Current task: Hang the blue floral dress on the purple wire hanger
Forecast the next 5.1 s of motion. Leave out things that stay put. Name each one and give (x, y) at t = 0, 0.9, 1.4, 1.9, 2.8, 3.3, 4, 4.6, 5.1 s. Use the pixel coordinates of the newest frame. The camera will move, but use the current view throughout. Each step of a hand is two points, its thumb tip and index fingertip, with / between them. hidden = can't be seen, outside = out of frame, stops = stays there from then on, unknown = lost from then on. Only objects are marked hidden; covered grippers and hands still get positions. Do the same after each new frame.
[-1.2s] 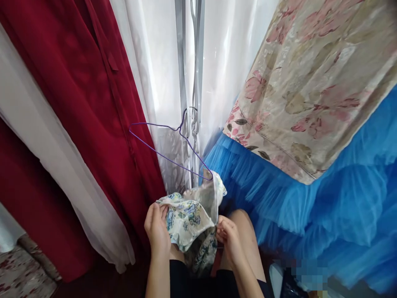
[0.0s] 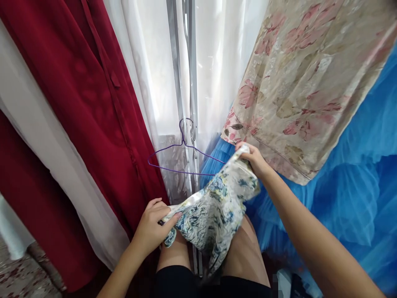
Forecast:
blue floral dress: (214, 211) (190, 199) (193, 210) (196, 209) (197, 217) (198, 223) (192, 209) (200, 199) (195, 201)
purple wire hanger: (185, 157) (184, 156) (182, 156) (148, 157) (172, 160) (191, 162) (195, 158) stops
left hand: (179, 216)/(172, 227) (145, 164)/(151, 162) (149, 157)/(152, 156) (147, 151)/(153, 158) unknown
right hand: (240, 163)/(240, 157) (207, 158)/(205, 157) (237, 167)/(232, 173) unknown

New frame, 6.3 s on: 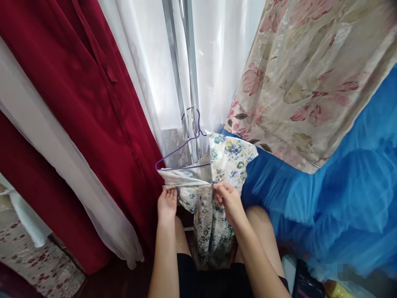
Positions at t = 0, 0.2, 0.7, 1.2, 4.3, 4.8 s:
blue floral dress: (212, 190) (221, 200) (233, 233) (223, 244) hidden hidden
left hand: (167, 188)/(167, 188) (184, 196)/(186, 197) (233, 216)/(234, 205) (189, 242)/(182, 248) unknown
right hand: (215, 184)/(216, 191) (244, 199)/(242, 203) (239, 209)/(218, 214) (235, 228)/(240, 226) unknown

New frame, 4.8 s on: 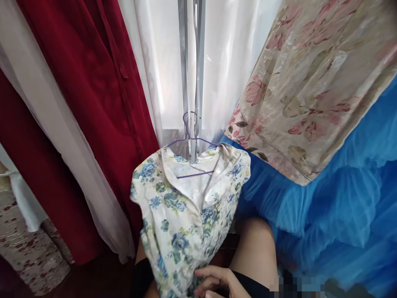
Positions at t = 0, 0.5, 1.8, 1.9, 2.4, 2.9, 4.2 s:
blue floral dress: hidden (181, 200) (185, 189) (184, 189) (186, 182) (198, 202) (210, 190)

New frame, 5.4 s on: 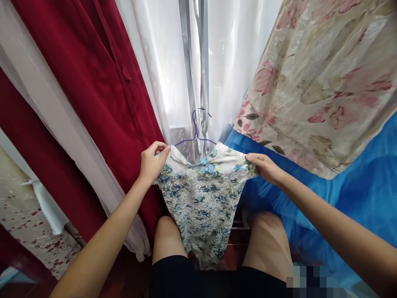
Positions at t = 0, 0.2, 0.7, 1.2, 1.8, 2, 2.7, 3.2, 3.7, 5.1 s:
blue floral dress: (203, 199) (209, 189) (156, 244) (217, 211) (209, 203) (205, 197) (202, 201) (212, 186) (208, 189) (216, 191)
purple wire hanger: (196, 145) (190, 133) (140, 185) (223, 142) (209, 151) (211, 148) stops
left hand: (169, 147)/(168, 148) (169, 142)/(167, 146) (159, 144)/(168, 165) (160, 170)/(183, 169) (184, 210)/(183, 206) (195, 212)/(193, 208) (185, 216)/(173, 207) (222, 221)/(222, 226) (214, 226)/(217, 229) (170, 186)/(170, 189)
right hand: (246, 153)/(244, 160) (248, 132)/(243, 140) (218, 180)/(216, 182) (280, 158)/(261, 157) (279, 189)/(282, 188) (234, 211)/(229, 219) (219, 212)/(225, 227) (220, 218)/(223, 229) (217, 153)/(215, 158) (233, 198)/(231, 203)

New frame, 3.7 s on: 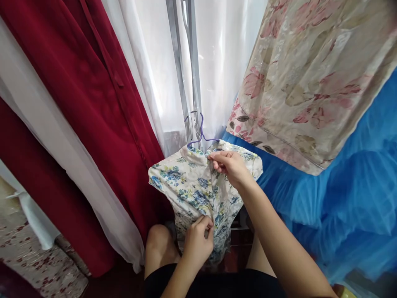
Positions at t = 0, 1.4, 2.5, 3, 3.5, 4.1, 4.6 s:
blue floral dress: (203, 192) (212, 194) (227, 252) (209, 231) (194, 205) (192, 204) (212, 203)
purple wire hanger: (202, 143) (202, 143) (202, 143) (202, 143) (202, 143) (202, 143) (208, 152)
left hand: (211, 229)/(214, 232) (166, 191)/(166, 194) (215, 260)/(220, 250) (165, 227)/(163, 234) (152, 177)/(150, 179) (174, 149)/(179, 153) (180, 160)/(175, 155)
right hand: (210, 156)/(208, 161) (228, 199)/(227, 205) (239, 266)/(228, 258) (226, 195)/(221, 187) (219, 172)/(217, 175) (221, 182)/(220, 186) (242, 166)/(257, 143)

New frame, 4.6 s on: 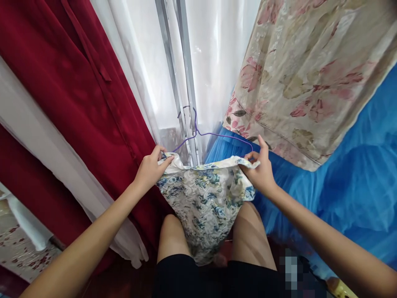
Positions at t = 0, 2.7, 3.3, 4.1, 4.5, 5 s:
blue floral dress: (206, 200) hidden (184, 199) (186, 194) (188, 197) (189, 197)

